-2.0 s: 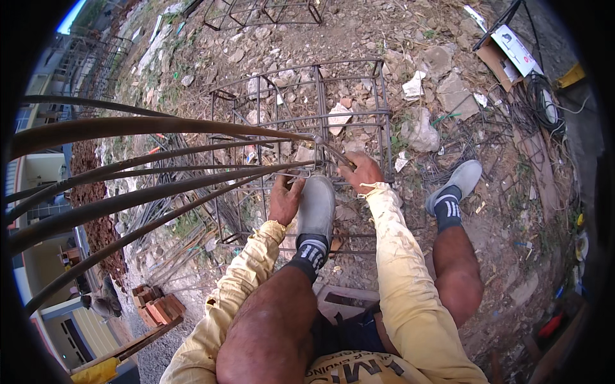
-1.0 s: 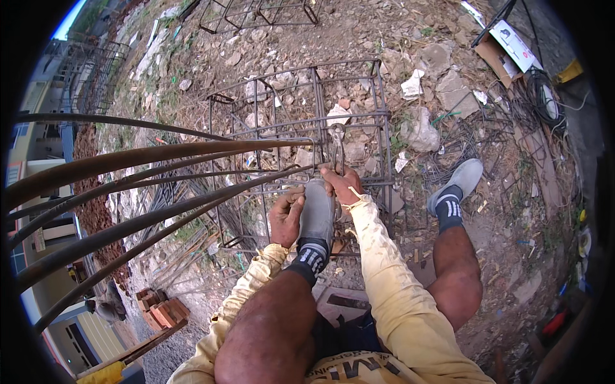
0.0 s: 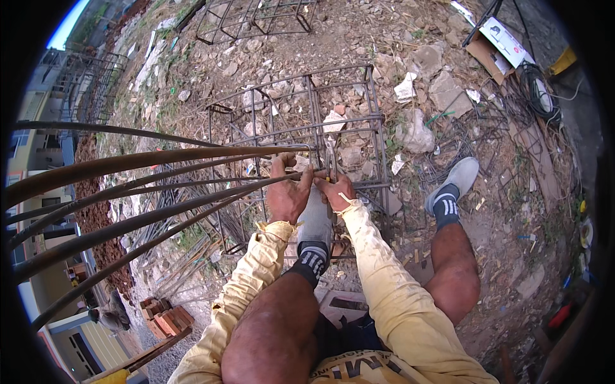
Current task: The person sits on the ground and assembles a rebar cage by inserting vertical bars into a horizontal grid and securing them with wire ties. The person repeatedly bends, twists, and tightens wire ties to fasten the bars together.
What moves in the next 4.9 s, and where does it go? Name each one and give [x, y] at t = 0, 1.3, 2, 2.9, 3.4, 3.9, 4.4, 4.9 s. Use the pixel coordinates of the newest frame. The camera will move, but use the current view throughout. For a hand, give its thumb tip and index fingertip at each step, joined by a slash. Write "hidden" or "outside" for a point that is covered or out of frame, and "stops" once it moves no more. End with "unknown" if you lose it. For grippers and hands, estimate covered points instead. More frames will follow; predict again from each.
metal pliers: [332, 158] [326, 166] [323, 163] [321, 159] [328, 145] [320, 151] [328, 152] [319, 154]
long rusty rebar rod: [144, 219] [144, 219] [144, 219] [120, 167] [45, 241] [45, 241] [49, 246] [64, 242]
long rusty rebar rod: [144, 180] [144, 180] [144, 180] [92, 117] [67, 74] [55, 108] [104, 146] [104, 146]
left hand: [310, 167]/[293, 161] [304, 185]/[304, 183] [299, 188]/[306, 186] [295, 166]/[296, 169] [89, 178]/[160, 197] [103, 200]/[153, 216] [136, 244]/[175, 246] [132, 236]/[150, 214]
right hand: [317, 180]/[316, 178] [314, 182]/[317, 178] [309, 182]/[319, 178] [315, 173]/[321, 171] [316, 161]/[324, 168] [317, 168]/[324, 163] stops

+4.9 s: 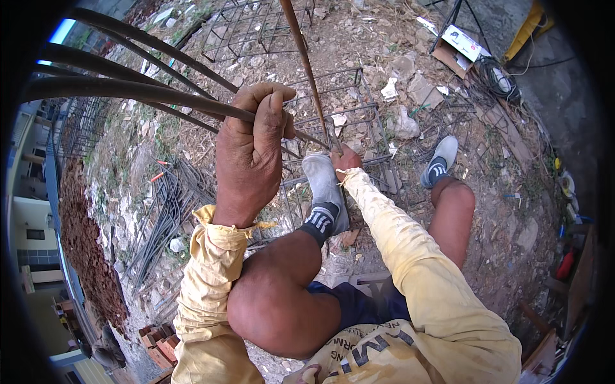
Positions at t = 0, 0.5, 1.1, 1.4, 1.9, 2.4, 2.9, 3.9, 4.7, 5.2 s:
metal pliers: [334, 139] [341, 138] [337, 143] [336, 143] [334, 141] [336, 144] [331, 143] [358, 159] [348, 151] [348, 152]
long rusty rebar rod: [163, 95] [161, 157] [174, 174] [212, 89] [200, 111] [208, 107] [198, 142] [189, 92] [194, 116] [193, 121]
left hand: [276, 98]/[289, 93] [272, 134]/[286, 124] [287, 146]/[291, 139] [322, 120]/[319, 120] [316, 121]/[322, 135] [328, 122]/[333, 138] [312, 127]/[307, 149] [320, 117]/[312, 135] [325, 122]/[318, 138] [330, 131]/[316, 145]
right hand: [334, 151]/[340, 149] [338, 153]/[344, 149] [335, 155]/[340, 149] [335, 153]/[339, 155] [336, 153]/[338, 153] [335, 154]/[339, 154] [333, 155]/[336, 154] [351, 169]/[356, 167] [354, 161]/[356, 157] [357, 164]/[360, 160]

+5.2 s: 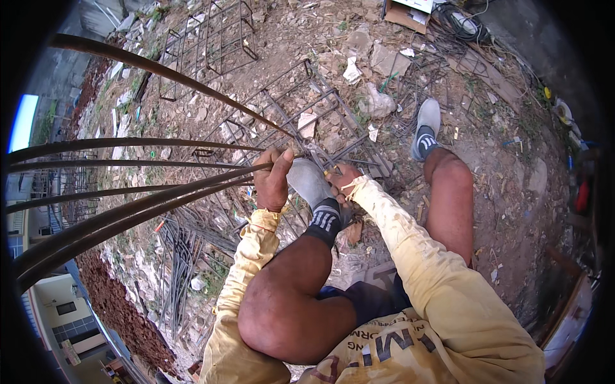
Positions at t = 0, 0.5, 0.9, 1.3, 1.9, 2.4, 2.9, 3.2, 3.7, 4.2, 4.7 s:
metal pliers: [319, 157] [345, 155] [312, 136] [300, 133] [319, 135] [317, 145] [322, 137] [337, 152] [340, 162] [332, 160] [329, 161]
long rusty rebar rod: [149, 202] [148, 199] [157, 207] [155, 211] [150, 191] [157, 201] [153, 171] [150, 152] [152, 158] [152, 164] [150, 168]
left hand: [283, 154]/[275, 171] [283, 151]/[274, 168] [281, 151]/[273, 169] [282, 152]/[274, 170] [292, 149]/[289, 160] [301, 160]/[295, 154] stops
right hand: [331, 167]/[333, 160] [348, 173]/[347, 157] [302, 155]/[318, 150] [300, 153]/[311, 153] [306, 158]/[313, 167] [309, 154]/[311, 163] [316, 153]/[319, 152] [350, 166]/[337, 147] [363, 188]/[342, 166] [360, 179]/[335, 159] [362, 174]/[337, 159]

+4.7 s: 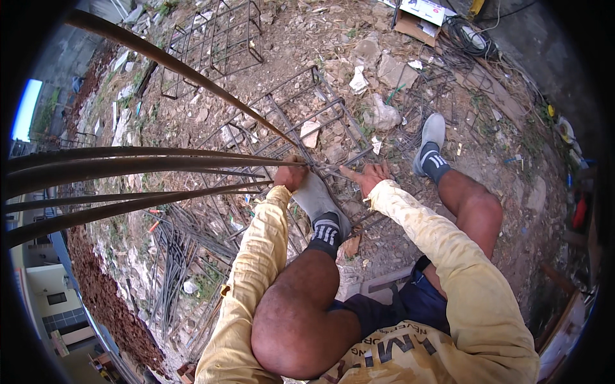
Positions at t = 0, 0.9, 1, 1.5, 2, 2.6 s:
left hand: [308, 166]/[302, 165] [304, 169]/[303, 169] [302, 171]/[303, 169] [294, 170]/[296, 166] [299, 173]/[302, 170] [302, 172]/[306, 168]
right hand: [367, 186]/[343, 170] [352, 202]/[352, 183] [355, 193]/[357, 169] [345, 186]/[355, 187] [363, 195]/[358, 176] [355, 176]/[365, 162]

